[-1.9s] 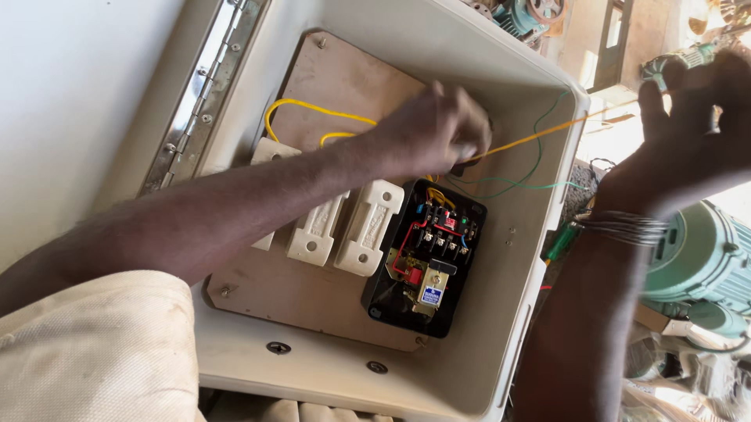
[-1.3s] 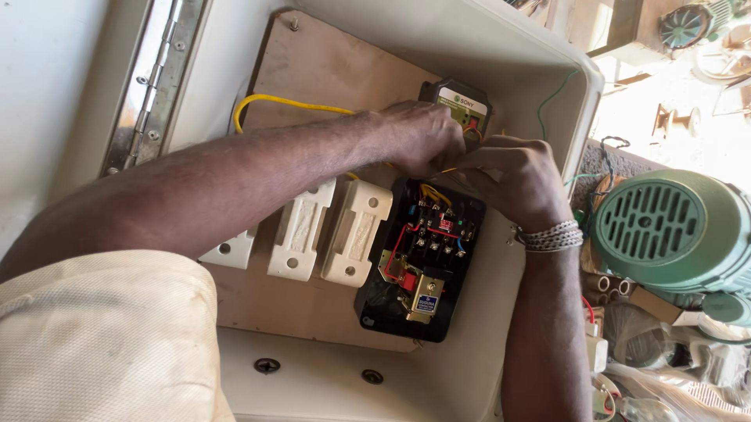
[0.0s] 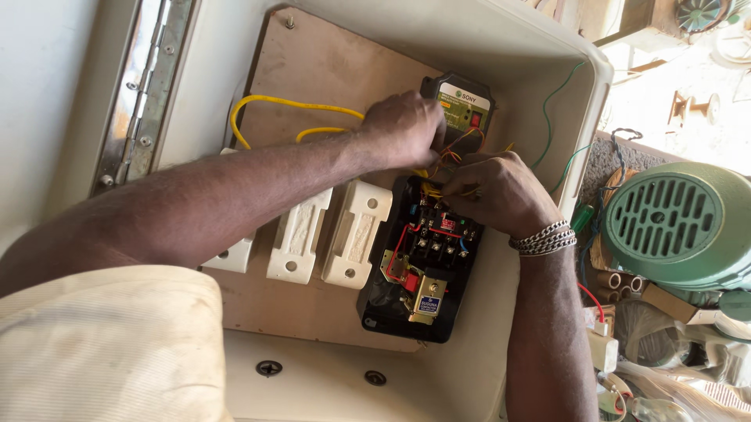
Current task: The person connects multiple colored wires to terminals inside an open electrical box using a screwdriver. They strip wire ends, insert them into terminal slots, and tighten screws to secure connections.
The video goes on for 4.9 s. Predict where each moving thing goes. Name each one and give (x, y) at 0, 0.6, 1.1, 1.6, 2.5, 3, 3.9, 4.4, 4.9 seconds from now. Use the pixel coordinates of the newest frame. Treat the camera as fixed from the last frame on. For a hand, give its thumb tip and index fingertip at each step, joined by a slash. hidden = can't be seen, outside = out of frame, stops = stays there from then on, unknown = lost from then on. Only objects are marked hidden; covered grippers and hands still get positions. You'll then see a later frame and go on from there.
thin yellow wires: (507, 151) (505, 150) (510, 153) (470, 111) (425, 171) (493, 121) (431, 168) (474, 96) (481, 106)
left hand: (427, 159)/(427, 146) (431, 170)/(432, 156) (431, 142)/(431, 138) (428, 143)/(431, 128) (414, 135)/(410, 125) (415, 159)/(402, 132) (421, 157)/(414, 117) (469, 114)/(468, 98) (480, 91)/(479, 88)
right hand: (449, 201)/(447, 191) (450, 202)/(445, 194) (453, 200)/(441, 190) (448, 154)/(435, 143) (428, 167)/(424, 163) (427, 168)/(426, 166) (432, 161)/(432, 161) (482, 107)/(477, 97) (488, 97)/(490, 95)

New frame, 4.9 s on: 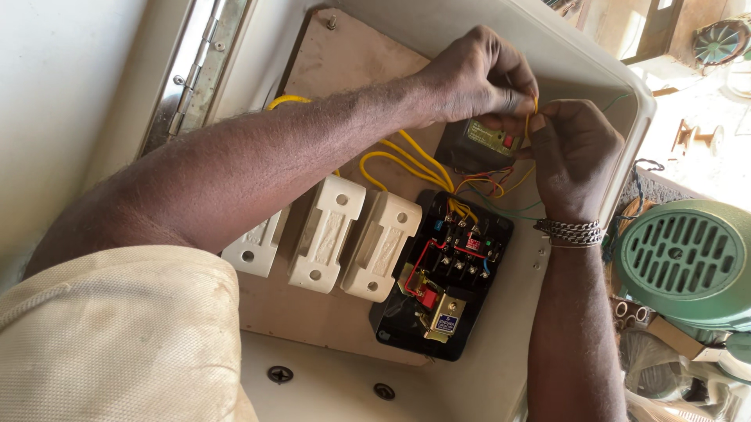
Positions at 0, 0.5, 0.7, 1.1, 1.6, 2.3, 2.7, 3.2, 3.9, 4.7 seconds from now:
thin yellow wires: (528, 123) (525, 126) (527, 125) (529, 124) (516, 121) (473, 185) (489, 159) (528, 134) (534, 138) (523, 135)
left hand: (530, 108)/(529, 105) (531, 102)/(528, 101) (530, 107)/(529, 106) (529, 111)/(529, 107) (509, 102)/(503, 100) (447, 172)/(461, 156) (472, 161)/(486, 156) (518, 131)/(522, 124) (530, 125)/(522, 114) (521, 123)/(519, 140)
right hand: (536, 114)/(538, 112) (533, 126)/(538, 117) (529, 120)/(537, 113) (528, 119)/(533, 114) (524, 127)/(525, 115) (478, 181)/(473, 177) (504, 155)/(504, 157) (538, 139)/(532, 138) (541, 134)/(540, 136) (527, 137)/(534, 141)

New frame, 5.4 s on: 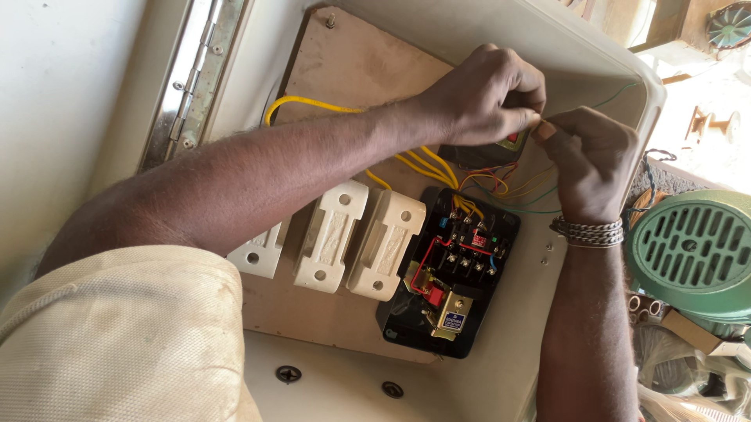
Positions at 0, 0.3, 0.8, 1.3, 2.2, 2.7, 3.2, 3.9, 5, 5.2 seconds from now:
thin yellow wires: (536, 124) (524, 121) (505, 155) (478, 177) (472, 178) (479, 175) (474, 171) (471, 173) (480, 171) (479, 170)
left hand: (534, 116)/(525, 117) (517, 108)/(511, 122) (471, 155)/(477, 147) (447, 176)/(462, 167) (450, 153)/(461, 143) (480, 201)/(448, 185) (488, 257)/(446, 192) (492, 253)/(421, 214) (488, 254)/(426, 208) (488, 253)/(430, 205)
right hand: (546, 125)/(544, 129) (529, 128)/(533, 126) (516, 147)/(514, 146) (498, 175)/(489, 170) (479, 178)/(475, 168) (478, 180)/(477, 158) (485, 159)/(474, 150) (488, 170)/(482, 160) (484, 176)/(475, 167) (477, 176)/(474, 163)

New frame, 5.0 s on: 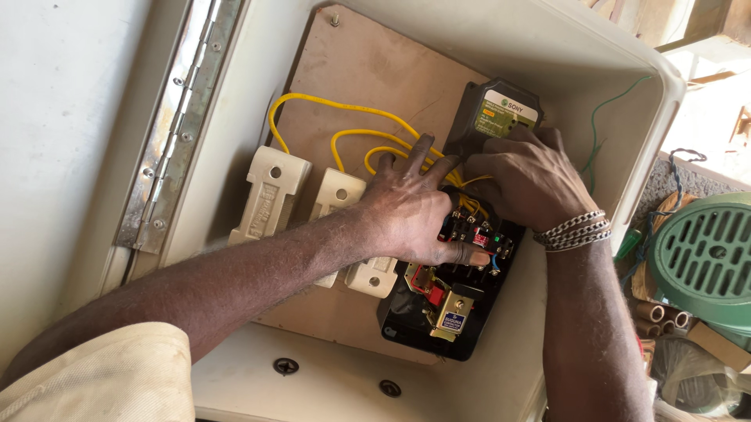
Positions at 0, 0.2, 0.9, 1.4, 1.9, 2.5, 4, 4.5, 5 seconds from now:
thin yellow wires: (475, 179) (474, 179) (484, 158) (474, 158) (489, 177) (488, 179) (471, 183) stops
left hand: (477, 267)/(420, 216) (478, 267)/(424, 213) (461, 157)/(452, 155) (449, 176)/(445, 167) (422, 224)/(417, 209) stops
right hand: (479, 185)/(470, 176) (471, 185)/(469, 171) (471, 166)/(483, 147) (484, 156)/(487, 155) (472, 189)/(479, 175) (474, 190)/(478, 179) (476, 189)/(472, 182) (470, 187)/(467, 179) (469, 186)/(469, 183)

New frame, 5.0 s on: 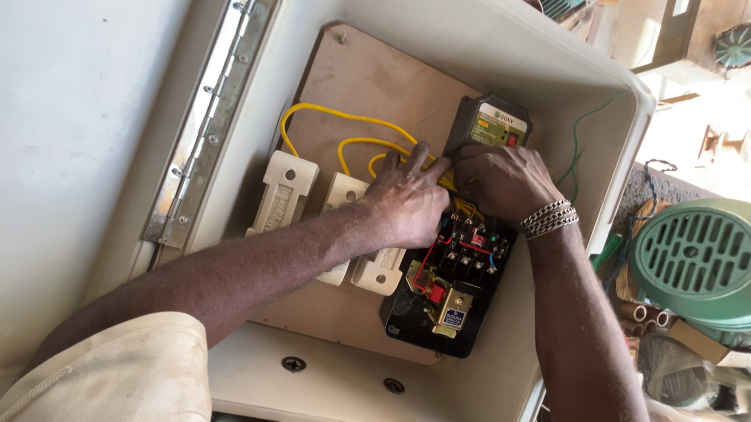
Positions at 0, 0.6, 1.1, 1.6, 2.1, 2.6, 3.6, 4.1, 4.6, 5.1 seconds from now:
thin yellow wires: (462, 188) (465, 181) (468, 177) (471, 181) (496, 174) (512, 145) (518, 174) (516, 175) (497, 167) (465, 202)
thin green wire: (575, 132) (575, 132) (575, 132) (575, 132) (575, 132) (575, 132) (575, 132) (531, 137) hidden hidden
left hand: (420, 225)/(417, 209) (422, 224)/(418, 208) (417, 225)/(415, 208) (420, 224)/(415, 208) (430, 221)/(427, 203) (480, 150)/(488, 135) (463, 171)/(467, 182) (466, 162)/(453, 162) (458, 177)/(462, 161) (448, 236)/(436, 212)
right hand: (463, 188)/(462, 185) (465, 186)/(462, 179) (465, 186)/(462, 182) (470, 186)/(462, 184) (482, 183)/(479, 175) (500, 146)/(499, 139) (503, 172)/(499, 168) (498, 183)/(498, 169) (492, 171)/(488, 162) (486, 191)/(471, 184)

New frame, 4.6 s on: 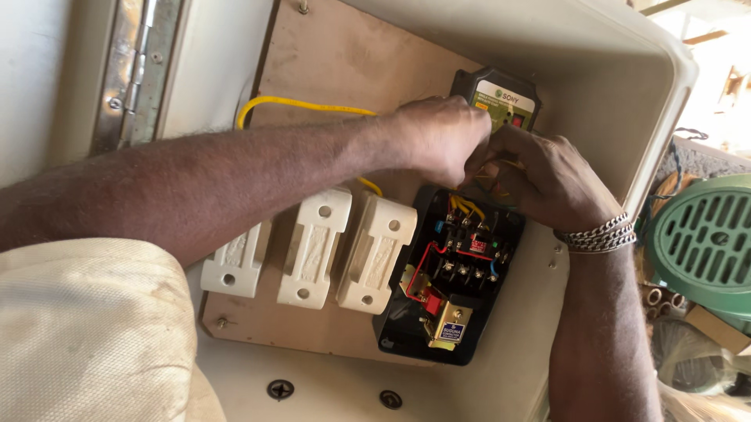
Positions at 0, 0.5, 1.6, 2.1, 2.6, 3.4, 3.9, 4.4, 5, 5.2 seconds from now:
thin yellow wires: (499, 164) (462, 205) (526, 246) (501, 241) (502, 233) (499, 225) (502, 222) (546, 241) (500, 194) (515, 188)
left hand: (455, 176)/(459, 156) (442, 248)/(429, 218) (511, 239)/(516, 245) (487, 232)/(488, 236) (480, 225)/(486, 225) (475, 218)/(481, 222) (479, 212)/(490, 216) (527, 250)/(544, 234) (492, 178)/(491, 177) (494, 174)/(488, 171)
right hand: (492, 171)/(488, 160) (487, 191)/(470, 182) outside/(618, 382) outside outside outside outside (630, 390)/(675, 381) (511, 200)/(511, 188) (504, 189)/(515, 167)

